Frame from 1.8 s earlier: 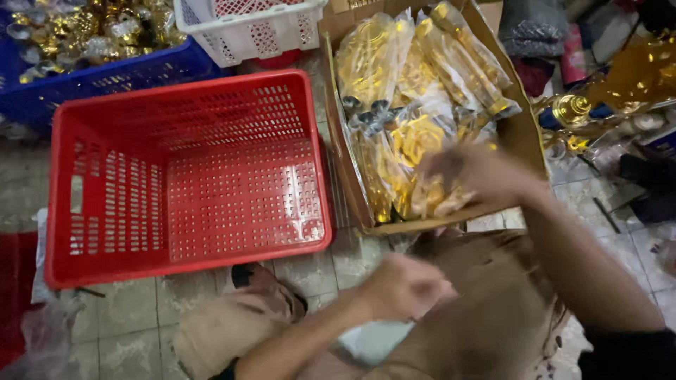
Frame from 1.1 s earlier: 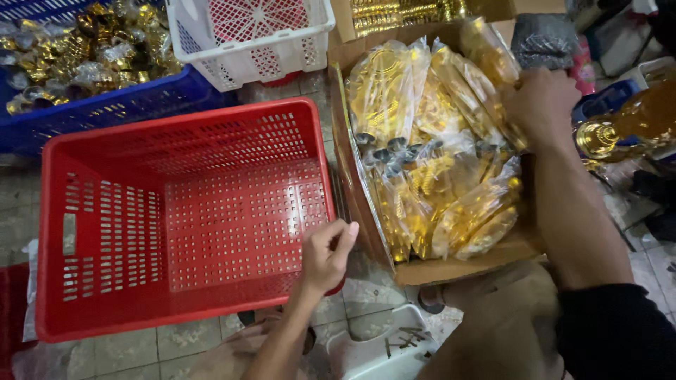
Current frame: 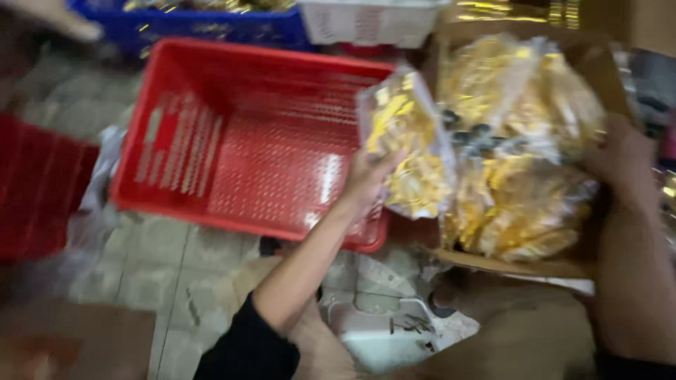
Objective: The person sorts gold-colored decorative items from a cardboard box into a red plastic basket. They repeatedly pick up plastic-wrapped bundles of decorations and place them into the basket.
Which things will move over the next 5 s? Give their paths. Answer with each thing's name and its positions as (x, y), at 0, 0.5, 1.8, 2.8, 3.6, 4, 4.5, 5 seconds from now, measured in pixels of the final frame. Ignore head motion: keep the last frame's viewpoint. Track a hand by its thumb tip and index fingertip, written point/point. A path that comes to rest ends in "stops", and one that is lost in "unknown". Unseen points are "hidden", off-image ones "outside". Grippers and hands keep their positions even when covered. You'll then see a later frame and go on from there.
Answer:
plastic-wrapped bundle of gold decorations: (407, 142) (388, 139) (296, 135) (326, 220) (338, 216) (345, 214) stops
plastic-wrapped bundle of gold decorations: (576, 106) (596, 86) (306, 141) (329, 224) (339, 219) (343, 209) hidden hidden
plastic-wrapped bundle of gold decorations: hidden hidden hidden hidden hidden (554, 77) (556, 97) (615, 79)
left hand: (406, 160)/(406, 152) (389, 151)/(382, 149) (272, 157)/(267, 159) (309, 205)/(311, 209) (322, 200)/(324, 204) (343, 159)/(346, 143) (483, 124)/(485, 117) (587, 103)/(549, 93)
right hand: (566, 151)/(584, 127) (625, 105)/(600, 54) (296, 145)/(297, 127) (321, 217)/(325, 200) (307, 191)/(306, 169) (520, 120)/(520, 112) (550, 131)/(568, 119) (630, 112)/(618, 117)

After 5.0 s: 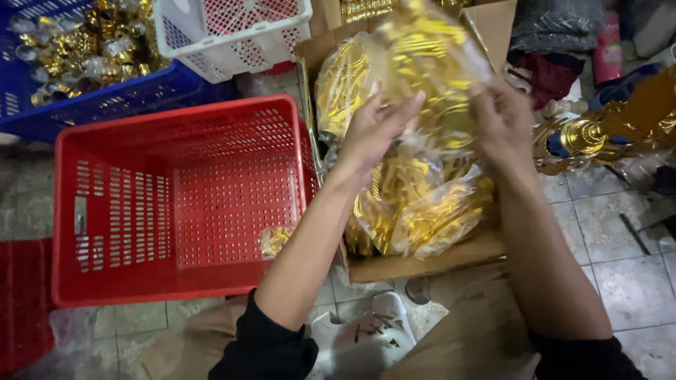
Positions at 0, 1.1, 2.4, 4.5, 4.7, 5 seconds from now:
plastic-wrapped bundle of gold decorations: (433, 76) (278, 165) (179, 210) (276, 220) stops
plastic-wrapped bundle of gold decorations: hidden hidden hidden hidden (421, 109) (404, 103)
left hand: (412, 109)/(395, 97) (286, 170)/(262, 140) (189, 199)/(176, 185) (273, 211)/(276, 206) (256, 167)/(260, 166) (248, 137)/(254, 124)
right hand: (473, 94)/(466, 101) (390, 220)/(422, 175) (216, 201)/(199, 154) unknown

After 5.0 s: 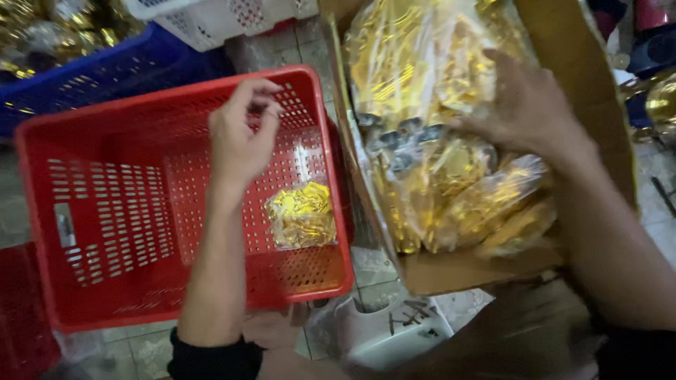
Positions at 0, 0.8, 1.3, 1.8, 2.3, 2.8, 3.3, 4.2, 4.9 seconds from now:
plastic-wrapped bundle of gold decorations: (470, 63) (563, 63) (407, 91) (396, 136) (430, 157) (465, 230) (464, 200) (467, 219) (439, 196)
plastic-wrapped bundle of gold decorations: hidden hidden (480, 71) (518, 50) (493, 66) (488, 194) (473, 184) (470, 213) (442, 193)
left hand: (273, 117)/(281, 99) (511, 97)/(555, 19) (432, 103)/(422, 91) (397, 146)/(378, 123) (423, 157)/(422, 165) (476, 210)/(455, 182) (464, 203)/(445, 169) (479, 218)/(460, 184) (461, 204)/(439, 163)
right hand: (454, 127)/(489, 56) (594, 74)/(604, 70) (471, 144)/(493, 104) (547, 87)/(540, 87) (562, 131)/(556, 126) (546, 148)/(537, 150) (554, 171)/(514, 135) (497, 145)/(497, 118) (464, 169)/(463, 156)

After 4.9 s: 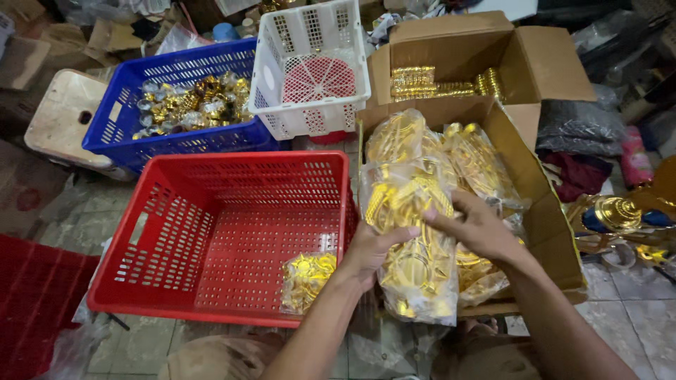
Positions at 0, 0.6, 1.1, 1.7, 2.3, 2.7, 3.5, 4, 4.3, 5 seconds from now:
plastic-wrapped bundle of gold decorations: (412, 241) (386, 232) (381, 235) (380, 235) (304, 210) (268, 206) (310, 241) (308, 247) (306, 238) (315, 233)
plastic-wrapped bundle of gold decorations: (412, 234) (387, 225) (381, 230) (381, 229) hidden hidden hidden hidden hidden hidden
plastic-wrapped bundle of gold decorations: (484, 269) (466, 260) (471, 264) (437, 223) (294, 214) (261, 205) (303, 236) (301, 241) (299, 232) (310, 226)
left hand: (420, 237)/(411, 212) (392, 238)/(383, 220) (388, 234)/(384, 222) (379, 216)/(387, 210) (297, 201)/(288, 189) (203, 200)/(221, 214) (298, 238)/(295, 236) (301, 245)/(296, 237) (284, 231)/(294, 242) (300, 236)/(301, 236)
right hand: (427, 217)/(432, 214) (474, 274)/(472, 249) (482, 271)/(491, 272) (453, 212)/(457, 235) (291, 237)/(300, 228) (282, 221)/(281, 205) (316, 255)/(313, 230) (312, 267)/(311, 235) (309, 250)/(313, 221) (318, 234)/(320, 232)

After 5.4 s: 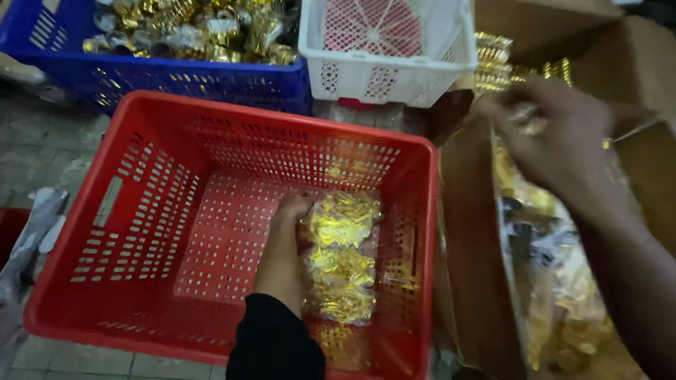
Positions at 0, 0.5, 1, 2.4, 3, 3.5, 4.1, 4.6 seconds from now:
plastic-wrapped bundle of gold decorations: hidden (519, 131) (633, 199) (515, 245) (521, 260) (592, 278) (567, 275) (527, 212)
plastic-wrapped bundle of gold decorations: hidden hidden (642, 371) (549, 302) outside (582, 298) (564, 286) (529, 213)
left hand: (324, 197)/(312, 194) (396, 157)/(396, 149) (617, 259)/(568, 241) (515, 263)/(502, 263) (525, 271)/(508, 253) (544, 285)/(529, 255) (569, 318)/(500, 235) (522, 277)/(464, 215)
right hand: (473, 115)/(491, 117) (514, 154)/(535, 155) outside/(647, 231) (559, 289)/(570, 278) outside (639, 354)/(616, 349) (640, 348)/(593, 330) (526, 253)/(512, 248)

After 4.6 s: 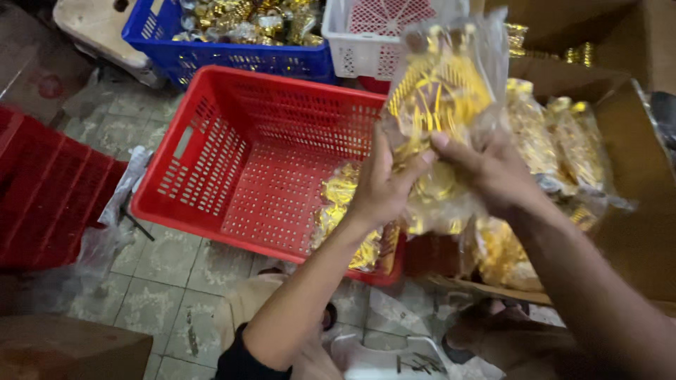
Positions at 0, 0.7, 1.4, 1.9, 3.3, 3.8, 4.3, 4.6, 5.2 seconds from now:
plastic-wrapped bundle of gold decorations: (342, 185) (342, 185) (336, 187) (347, 195) (359, 196) stops
plastic-wrapped bundle of gold decorations: (444, 121) (358, 159) (364, 172) stops
plastic-wrapped bundle of gold decorations: (444, 121) (358, 159) (364, 172) stops
left hand: (431, 157)/(410, 132) (233, 149)/(240, 145) (248, 155)/(260, 155) (255, 159)/(270, 158) (279, 161)/(282, 160) (294, 165)/(299, 166) (352, 170)/(353, 170) (405, 187)/(404, 185) (548, 249)/(541, 224)
right hand: (434, 142)/(432, 145) (348, 167)/(341, 153) (356, 190)/(357, 177) (367, 196)/(384, 200) (327, 209)/(328, 200) (319, 184)/(325, 185) (600, 170)/(592, 144) (590, 229)/(594, 188) (594, 246)/(593, 223)

